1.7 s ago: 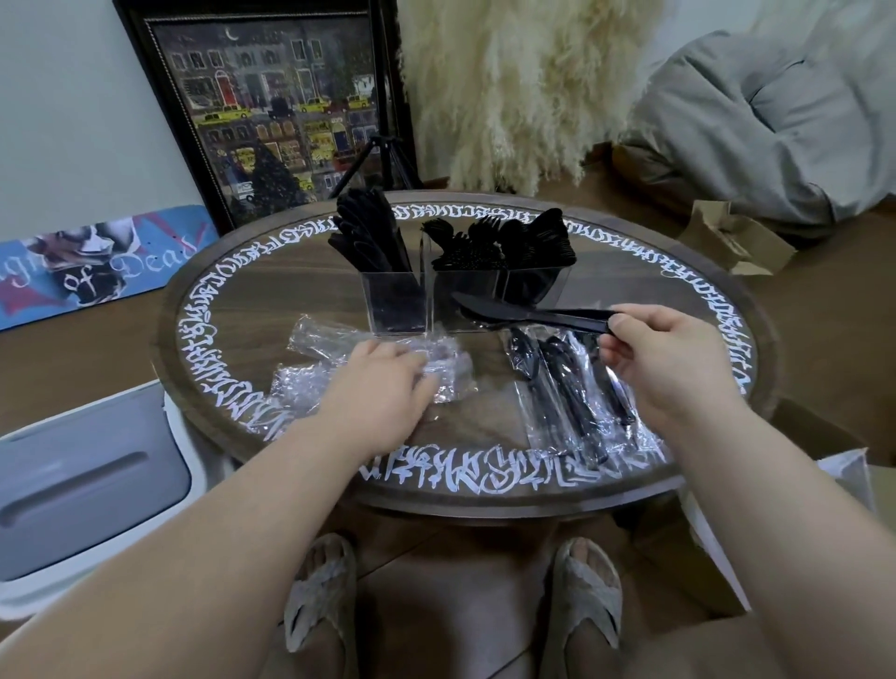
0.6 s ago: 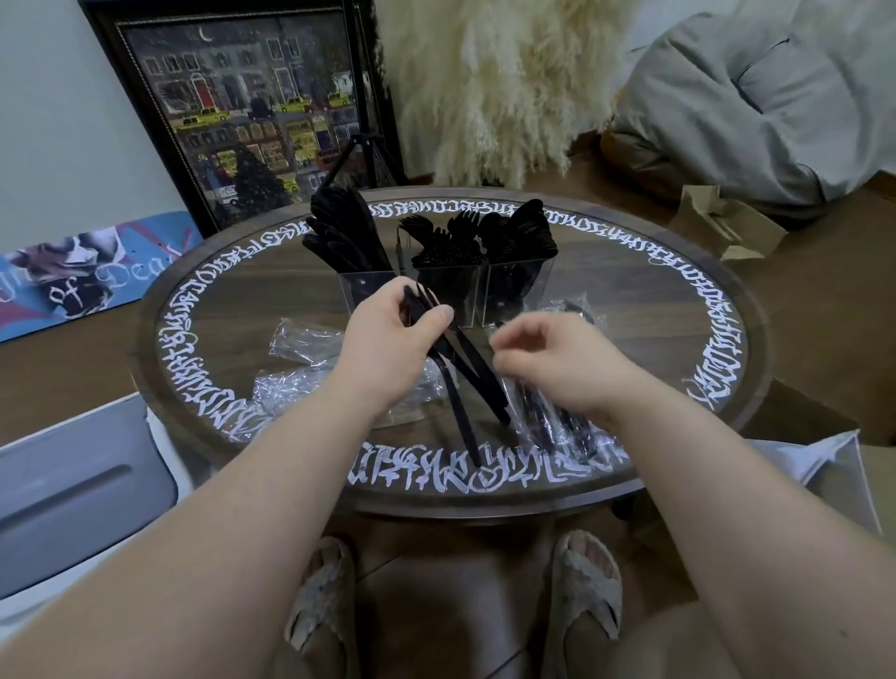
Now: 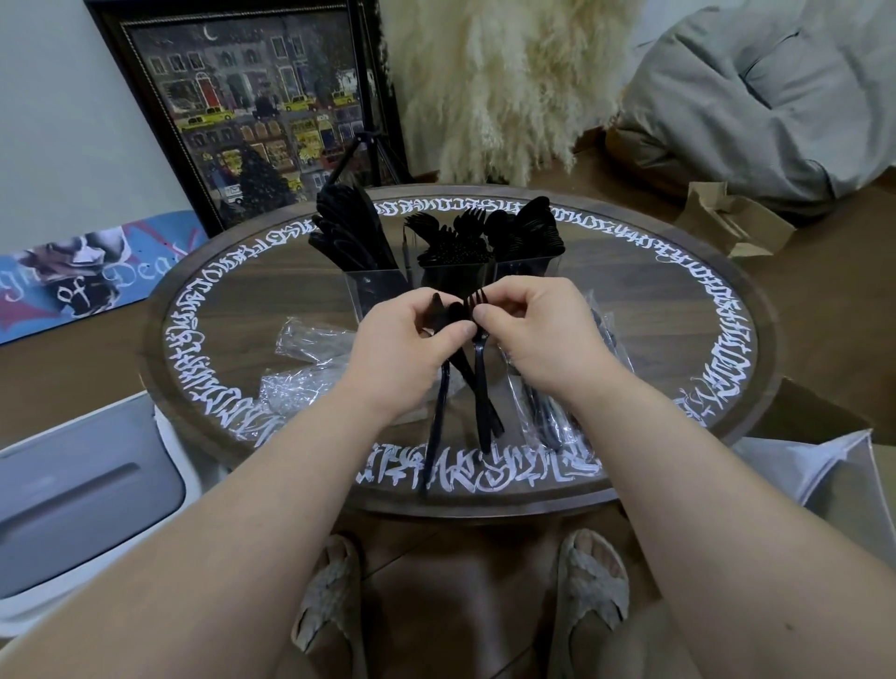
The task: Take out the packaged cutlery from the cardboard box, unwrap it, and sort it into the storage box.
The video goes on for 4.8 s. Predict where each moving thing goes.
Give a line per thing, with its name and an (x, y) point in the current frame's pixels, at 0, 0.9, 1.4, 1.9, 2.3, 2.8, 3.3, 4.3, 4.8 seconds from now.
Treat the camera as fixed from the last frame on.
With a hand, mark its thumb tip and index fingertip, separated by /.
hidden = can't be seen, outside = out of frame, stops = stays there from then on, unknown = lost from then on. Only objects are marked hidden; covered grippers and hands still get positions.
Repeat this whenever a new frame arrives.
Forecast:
black plastic knife: (468, 374) (444, 360) (355, 313) (379, 246) hidden hidden hidden hidden hidden
black plastic fork: (480, 371) (486, 367) (503, 345) (481, 271) (480, 264) (471, 248) (433, 221) hidden hidden
black plastic spoon: (442, 392) (453, 363) (472, 345) (459, 272) (463, 264) (445, 273) (500, 249) (531, 228) hidden
left hand: (472, 323)/(475, 311) (419, 284)/(444, 304) (337, 193)/(368, 211) (381, 196)/(379, 187) (398, 214)/(388, 214) (435, 187)/(452, 172) (426, 163)/(434, 158) (510, 246)/(516, 207) (526, 284)/(529, 251)
right hand: (478, 308)/(462, 313) (484, 302)/(466, 303) (509, 276)/(491, 262) (498, 221)/(481, 212) (488, 214)/(471, 207) (479, 213)/(470, 192) (539, 185)/(526, 171) (557, 208)/(533, 183) (617, 243)/(611, 209)

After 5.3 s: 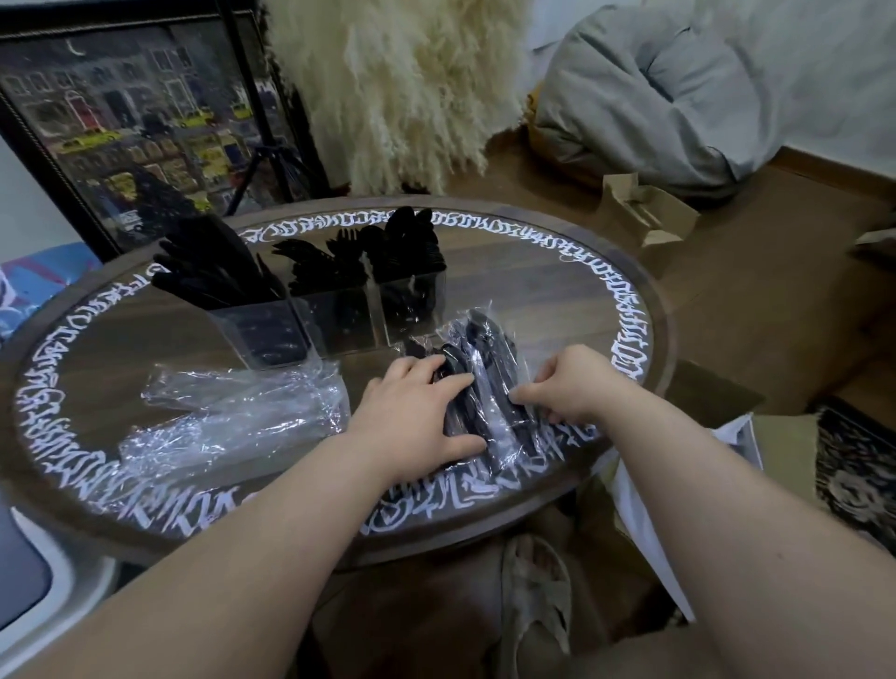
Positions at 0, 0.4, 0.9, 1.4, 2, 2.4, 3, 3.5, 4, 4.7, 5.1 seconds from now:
black plastic knife: (507, 371) (505, 368) (510, 331) (356, 405) (264, 432) (250, 408) (259, 402) (266, 409) (265, 398) (256, 390) (268, 381)
black plastic fork: (507, 371) (505, 368) (510, 331) (356, 405) (264, 432) (250, 408) (259, 402) (266, 409) (265, 398) (256, 390) (268, 381)
black plastic spoon: (507, 371) (505, 368) (510, 331) (356, 405) (264, 432) (250, 408) (259, 402) (266, 409) (265, 398) (256, 390) (268, 381)
clear plastic wrapper: (507, 371) (505, 368) (513, 334) (354, 401) (266, 432) (251, 407) (262, 395) (264, 406) (258, 398) (248, 391) (252, 384)
left hand: (488, 440)/(473, 365) (488, 434)/(475, 357) (480, 385)/(470, 313) (349, 401)/(340, 390) (265, 433)/(273, 400) (246, 405)/(259, 368) (243, 405)/(260, 372) (253, 408)/(274, 386) (240, 397)/(251, 366) (227, 384)/(228, 359) (158, 386)/(175, 357)
right hand: (507, 396)/(543, 404) (498, 393)/(528, 393) (529, 365)/(539, 373) (383, 399)/(386, 410) (310, 426)/(302, 432) (298, 405)/(292, 414) (361, 320)/(348, 318) (323, 381)/(292, 383) (315, 383)/(296, 382) (313, 374)/(300, 374) (329, 368)/(324, 360)

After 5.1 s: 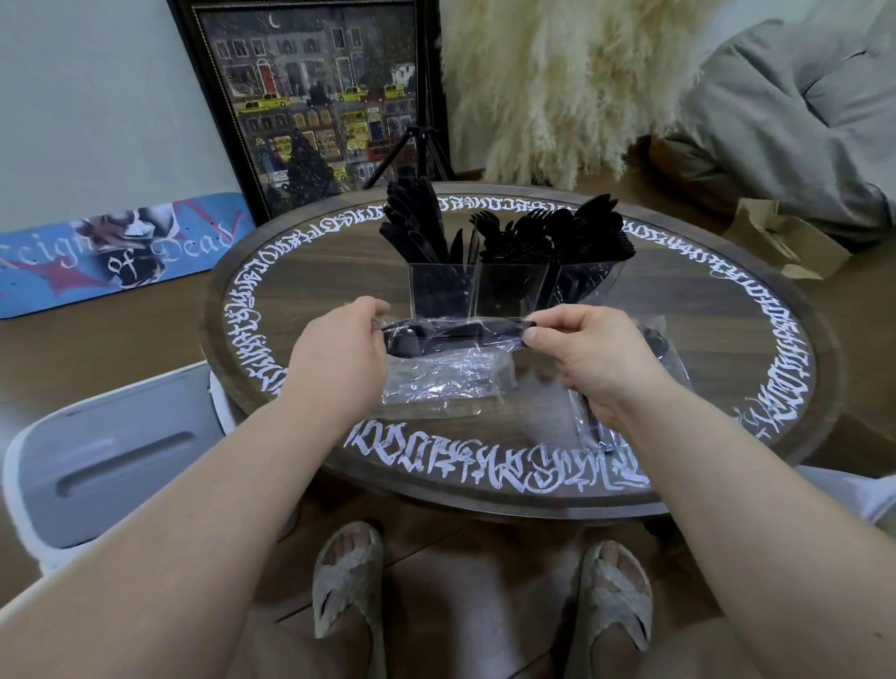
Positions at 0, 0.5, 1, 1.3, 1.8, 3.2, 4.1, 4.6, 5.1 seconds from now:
black plastic knife: (459, 335) (501, 333) (544, 340) (574, 319) (522, 336) (504, 346) (452, 215) hidden hidden
black plastic fork: (459, 335) (501, 333) (544, 336) (577, 313) (526, 330) (522, 351) (555, 291) (547, 280) (498, 145)
black plastic spoon: (459, 335) (501, 333) (544, 339) (577, 316) (525, 333) (524, 351) (527, 288) (521, 283) (570, 268)
clear plastic wrapper: (451, 335) (413, 336) (410, 361) (437, 363) hidden hidden hidden hidden hidden
left hand: (373, 321)/(382, 299) (344, 328)/(346, 305) (453, 413)/(443, 348) (476, 374)/(455, 346) (487, 288)/(485, 299) (469, 269)/(499, 311) (470, 150)/(461, 153) (550, 222)/(547, 218) (492, 62)/(489, 67)
right hand: (521, 333)/(521, 325) (564, 334)/(558, 330) (600, 332)/(596, 330) (641, 324)/(645, 320) (581, 366)/(583, 360) (539, 303)/(529, 304) (565, 237)/(557, 233) (549, 237)/(543, 232) (610, 213)/(589, 210)

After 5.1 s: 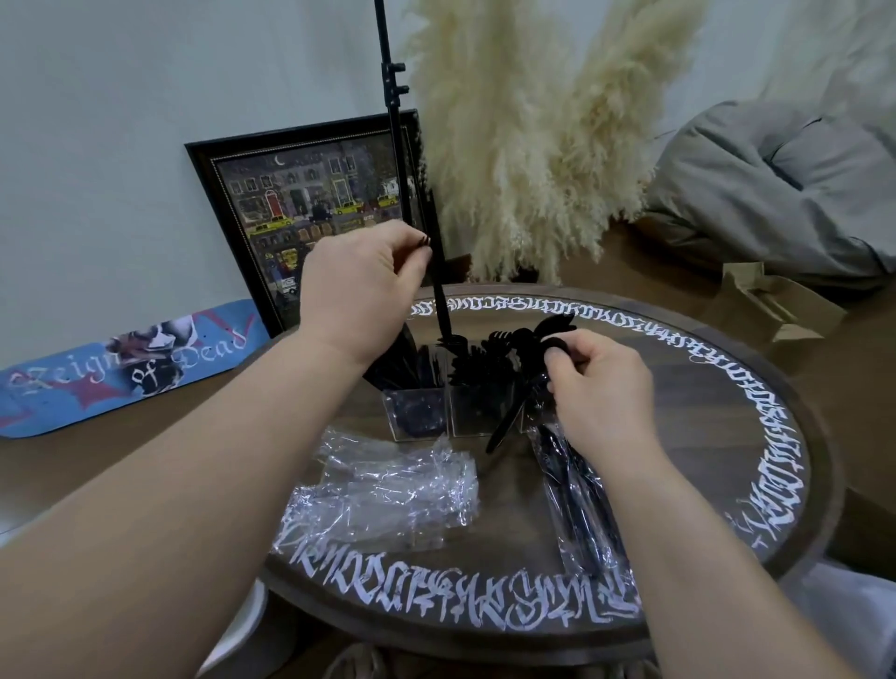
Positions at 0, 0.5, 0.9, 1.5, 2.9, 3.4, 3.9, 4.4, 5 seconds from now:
black plastic fork: (440, 301) (472, 365) hidden hidden hidden hidden hidden hidden hidden
black plastic spoon: (524, 396) (559, 352) (593, 312) (570, 325) hidden hidden hidden hidden hidden
black plastic knife: hidden hidden hidden hidden hidden (650, 479) (706, 429) (620, 451) (457, 515)
black plastic fork and spoon: hidden hidden hidden hidden hidden (650, 479) (706, 429) (620, 451) (457, 515)
clear plastic wrapper: hidden hidden hidden hidden hidden (650, 479) (707, 422) (620, 448) (460, 503)
left hand: (423, 241)/(425, 240) (457, 333)/(471, 329) (540, 367)/(531, 315) (541, 369)/(529, 321) (603, 451)/(592, 388) (628, 542)/(610, 464) (638, 528)/(624, 453) (584, 481)/(570, 415) (450, 509)/(443, 503)
right hand: (554, 345)/(536, 340) (592, 323)/(589, 320) (656, 283)/(648, 275) (594, 305)/(583, 295) (621, 407)/(623, 358) (653, 491)/(692, 504) (718, 430)/(717, 437) (647, 502)/(648, 508) (484, 509)/(475, 508)

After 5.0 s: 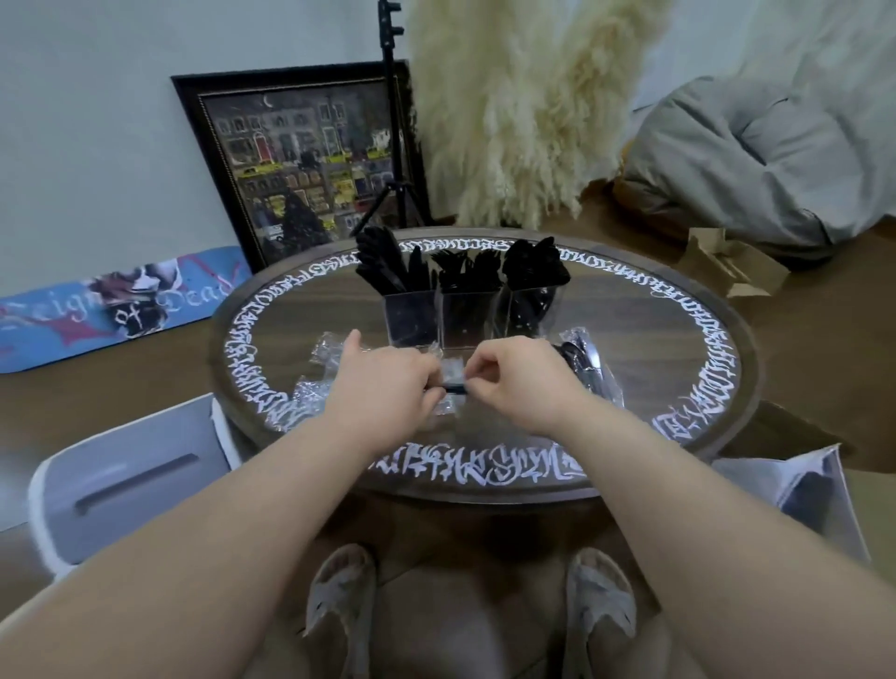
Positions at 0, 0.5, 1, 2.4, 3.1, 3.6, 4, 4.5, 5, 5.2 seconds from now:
black plastic knife: (448, 388) (425, 393) (440, 377) (409, 377) (404, 375) (418, 368) (414, 375) (423, 350) stops
black plastic fork and spoon: (448, 388) (425, 393) (440, 377) (409, 377) (404, 375) (418, 368) (414, 375) (423, 350) stops
clear plastic wrapper: (451, 378) (429, 388) (440, 374) (413, 374) (412, 372) (414, 366) (413, 372) (415, 348) stops
left hand: (443, 381)/(436, 381) (411, 388)/(401, 387) (445, 369)/(435, 375) (413, 375)/(401, 378) (406, 370)/(393, 375) (407, 360)/(397, 382) (419, 371)/(408, 380) (350, 346)/(354, 331) (354, 347)/(368, 352) (358, 347)/(361, 358)
right hand: (471, 377)/(464, 379) (464, 382)/(456, 382) (475, 364)/(470, 370) (448, 368)/(449, 380) (493, 357)/(492, 350) (461, 361)/(442, 358) (457, 357)/(444, 359) (477, 347)/(473, 347) (480, 347)/(481, 349) (480, 344)/(480, 341)

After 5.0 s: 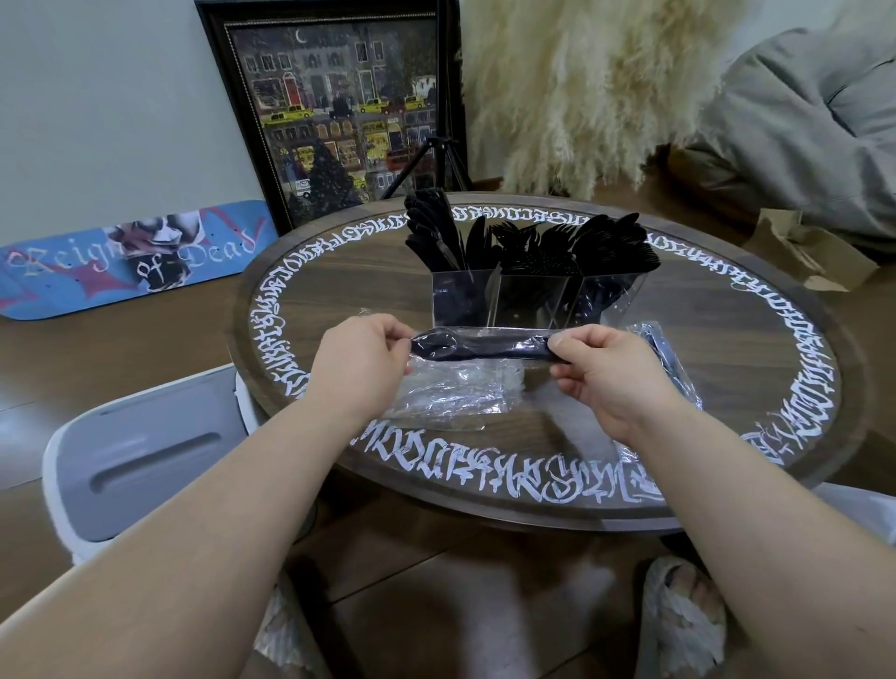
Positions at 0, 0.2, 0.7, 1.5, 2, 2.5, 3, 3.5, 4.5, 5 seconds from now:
black plastic knife: (482, 346) (485, 343) (481, 348) (569, 350) (556, 334) (507, 362) (522, 399) (485, 349) (478, 245) hidden
black plastic fork and spoon: (482, 346) (485, 343) (481, 345) (572, 347) (562, 333) (510, 362) (524, 393) (565, 362) (543, 316) (534, 319)
clear plastic wrapper: (473, 344) (477, 341) (467, 343) (455, 371) (466, 374) hidden hidden hidden hidden hidden
left hand: (400, 333)/(415, 338) (405, 333)/(407, 346) (385, 332)/(389, 325) (472, 410)/(474, 366) (526, 330)/(511, 354) (499, 312)/(491, 327) (532, 350)/(539, 349) (475, 296)/(487, 285) (480, 211)/(472, 227) (505, 257)/(514, 246)
right hand: (547, 342)/(549, 346) (548, 339)/(549, 337) (548, 349)/(548, 343) (629, 338)/(628, 335) (626, 357)/(628, 351) (536, 403)/(535, 398) (526, 338)/(526, 339) (596, 318)/(579, 312) (574, 272)/(558, 253) (559, 273)/(554, 264)

